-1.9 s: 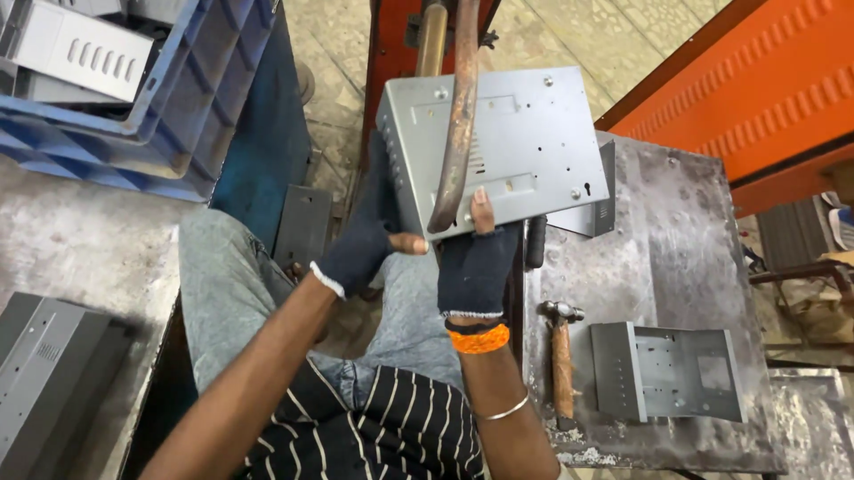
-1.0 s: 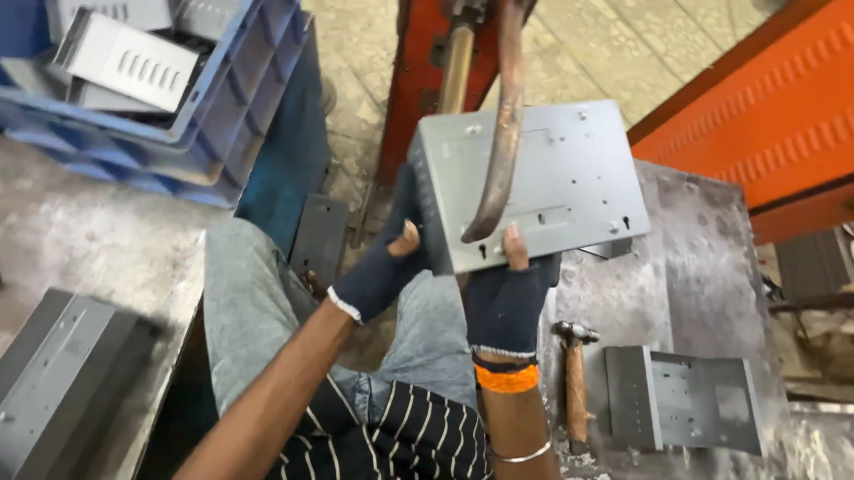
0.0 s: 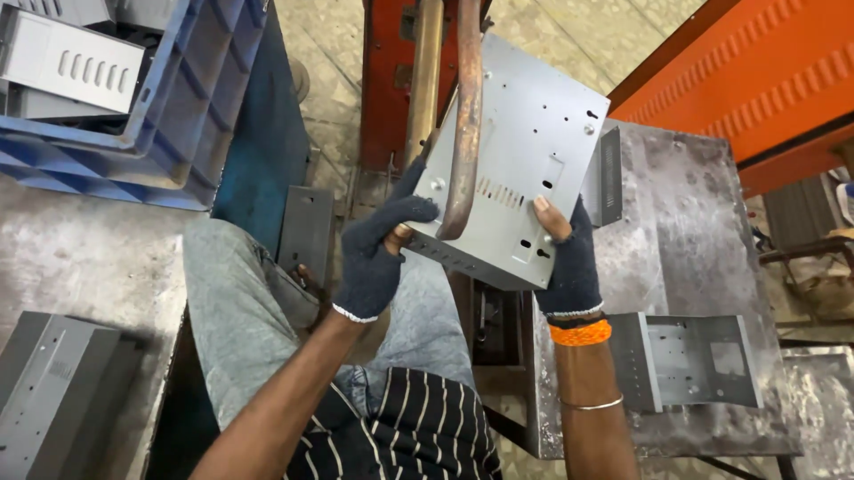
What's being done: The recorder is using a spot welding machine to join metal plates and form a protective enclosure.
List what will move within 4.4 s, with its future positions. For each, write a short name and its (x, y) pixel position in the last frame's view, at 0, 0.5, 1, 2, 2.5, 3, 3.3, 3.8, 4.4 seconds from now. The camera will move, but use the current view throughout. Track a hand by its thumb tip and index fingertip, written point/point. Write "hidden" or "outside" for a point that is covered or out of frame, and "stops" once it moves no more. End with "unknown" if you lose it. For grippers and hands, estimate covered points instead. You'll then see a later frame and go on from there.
gray metal enclosure with louvered end: (510, 167) (512, 165) (476, 137) (456, 144) (440, 132) (454, 245) (502, 216) (514, 207) (509, 192)
left hand: (421, 210)/(438, 203) (431, 221)/(452, 211) (444, 218)/(432, 196) (379, 234)/(386, 219) (356, 218)/(353, 208) (430, 206)/(401, 156) (447, 228)/(425, 147) (445, 248)/(428, 166) (424, 197)/(423, 154)
right hand: (541, 210)/(537, 184) (547, 197)/(544, 167) (528, 151)/(525, 132) (506, 171)/(510, 144) (495, 159)/(497, 141) (500, 201)/(502, 191) (484, 180)/(498, 225) (483, 208)/(496, 234) (489, 190)/(485, 193)

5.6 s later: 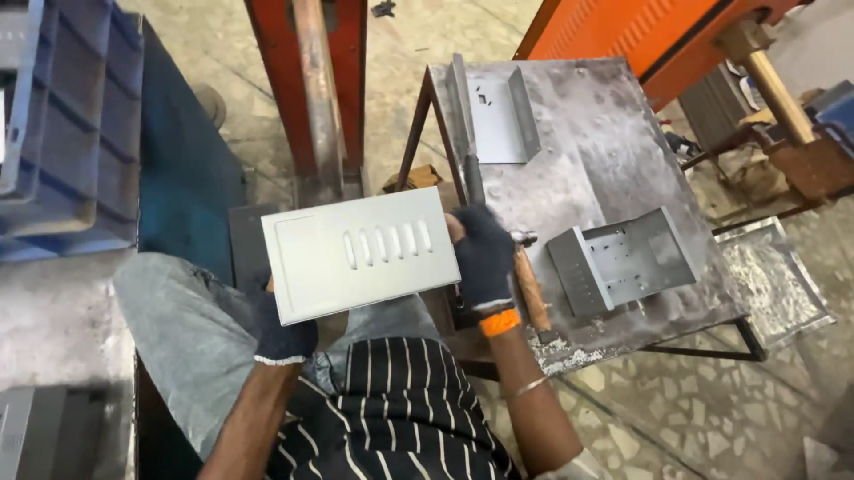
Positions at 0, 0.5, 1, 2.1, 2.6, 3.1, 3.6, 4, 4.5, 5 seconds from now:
gray metal enclosure with louvered end: (362, 255) (368, 240) (337, 246) (278, 215) (260, 154) (259, 143) (275, 165) (274, 143) (282, 148) (365, 283)
wooden-handled hammer: (530, 283) (486, 299) hidden hidden hidden hidden hidden hidden hidden hidden
left hand: (265, 272)/(280, 260) (280, 258)/(288, 248) (283, 259)/(291, 256) (333, 203)/(315, 233) (324, 164)/(316, 160) (329, 168)/(320, 169) (334, 181)/(324, 179) (340, 157)/(336, 153) (351, 160)/(330, 164) (324, 249)/(326, 279)
right hand: (456, 221)/(455, 225) (519, 265)/(522, 254) (460, 262)/(464, 250) (388, 214)/(387, 163) (359, 193)/(385, 121) (355, 200)/(382, 127) (405, 205)/(402, 171) (395, 159)/(381, 128) (415, 161)/(407, 140) (401, 224)/(407, 264)

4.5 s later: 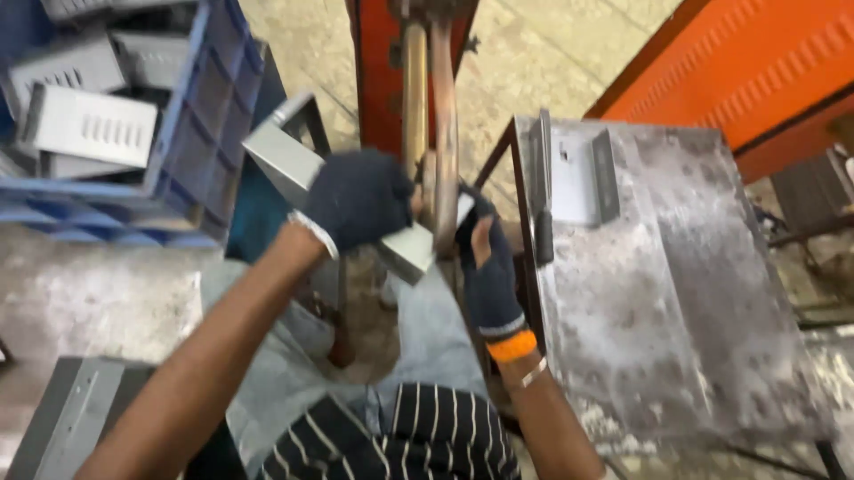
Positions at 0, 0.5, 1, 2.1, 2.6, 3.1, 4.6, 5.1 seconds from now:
gray metal enclosure with louvered end: (350, 197) (416, 355) (460, 306) (479, 294) (478, 299) (478, 316) (713, 445) (642, 398)
long metal file with black handle: (543, 187) (543, 187) (537, 185) (462, 407) (450, 375) (459, 359) (542, 216) (542, 216)
left hand: (415, 217)/(394, 217) (377, 303)/(373, 331) (379, 298)/(380, 306) (390, 286)/(396, 301) (395, 282)/(394, 300) (393, 295)/(405, 320) unknown
right hand: (478, 224)/(470, 200) (464, 301)/(464, 339) (520, 239)/(537, 232) (471, 431)/(484, 425) (479, 420)/(487, 416) (481, 397)/(500, 396) (798, 461)/(752, 470) (629, 369)/(643, 367)

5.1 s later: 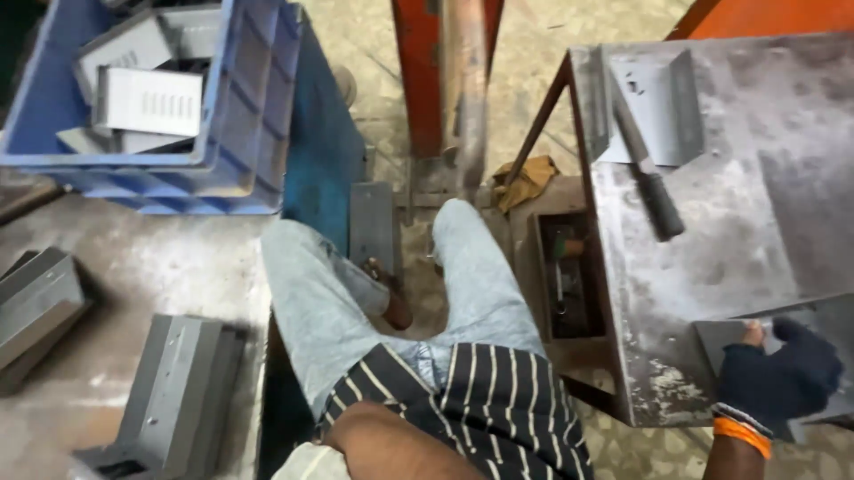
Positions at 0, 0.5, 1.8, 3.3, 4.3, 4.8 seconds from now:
gray metal enclosure with louvered end: (774, 367) hidden hidden (817, 389) stops
gray perforated metal chassis: (173, 397) (173, 397) hidden (539, 186) (544, 123) (552, 112)
gray louvered metal plate: (149, 101) (149, 101) (217, 85) (437, 219) (448, 152) (453, 139)
right hand: (756, 335)/(778, 333) (529, 268)/(531, 255) unknown

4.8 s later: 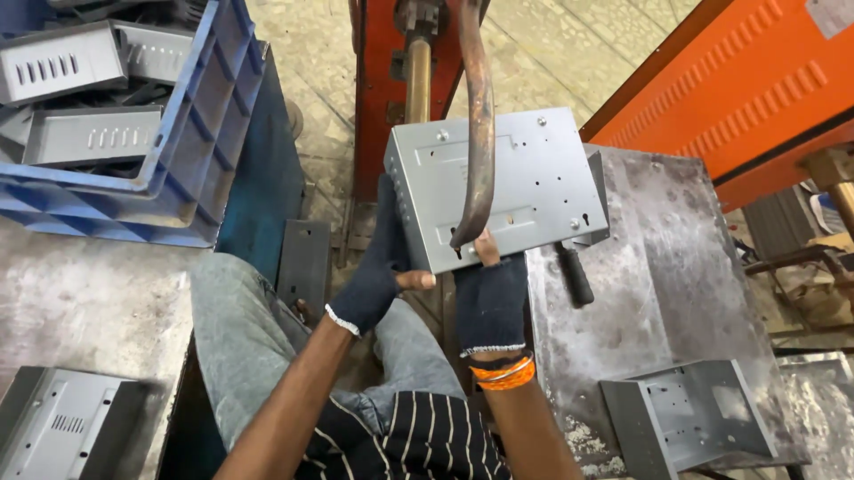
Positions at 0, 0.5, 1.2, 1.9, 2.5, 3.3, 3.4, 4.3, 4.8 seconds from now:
gray perforated metal chassis: (500, 189) (494, 184) (485, 178) (489, 177) (499, 181) (493, 190) (499, 191) (499, 181) (479, 178)
gray louvered metal plate: (406, 200) (403, 196) (398, 190) (397, 189) (404, 193) (449, 271) (463, 273) (478, 274) (496, 267)
left hand: (443, 276)/(385, 173) (442, 272)/(380, 169) (441, 259)/(374, 164) (435, 259)/(373, 162) (427, 272)/(378, 172) (403, 230)/(411, 199) (410, 236)/(421, 213) (427, 237)/(438, 222) (454, 256)/(443, 230)
right hand: (480, 241)/(484, 210) (477, 235)/(487, 209) (482, 216)/(481, 204) (483, 223)/(476, 225) (463, 250)/(482, 221) (530, 217)/(527, 201) (531, 215)/(532, 194) (537, 215)/(529, 189) (526, 185)/(516, 170)

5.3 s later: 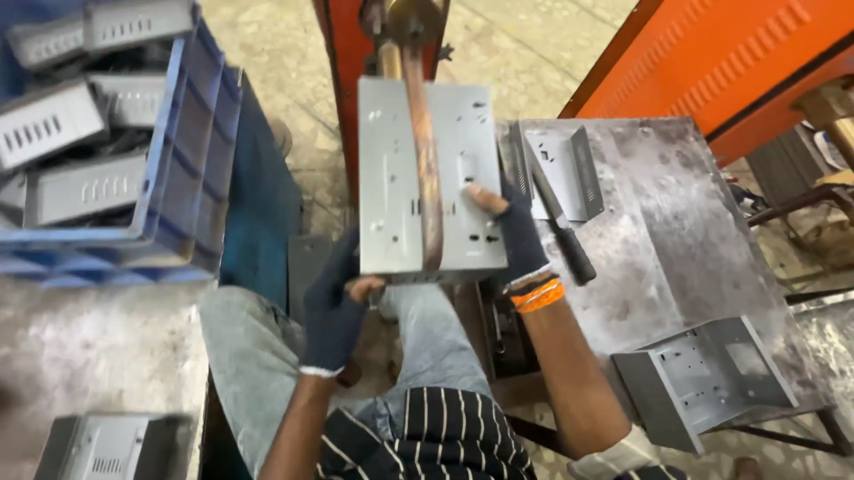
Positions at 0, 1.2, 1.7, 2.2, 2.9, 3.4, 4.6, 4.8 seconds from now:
gray perforated metal chassis: (430, 179) (442, 203) (438, 244) (476, 226) (481, 244) (479, 211) (436, 309) (326, 229)
gray louvered metal plate: (434, 277) (377, 253) (369, 263) (380, 244) (388, 261) (385, 225) (437, 291) (439, 239)
left hand: (370, 263)/(379, 252) (371, 225)/(356, 210) (379, 229)/(359, 201) (402, 261)/(371, 185) (403, 281)/(381, 200) (395, 229)/(376, 170) (347, 284)/(355, 310) (385, 214)/(353, 236)
right hand: (481, 186)/(469, 175) (465, 222)/(453, 214) (479, 209)/(492, 194) (443, 197)/(464, 234) (451, 233)/(465, 253) (446, 193)/(462, 221) (504, 261)/(497, 268) (451, 247)/(457, 200)

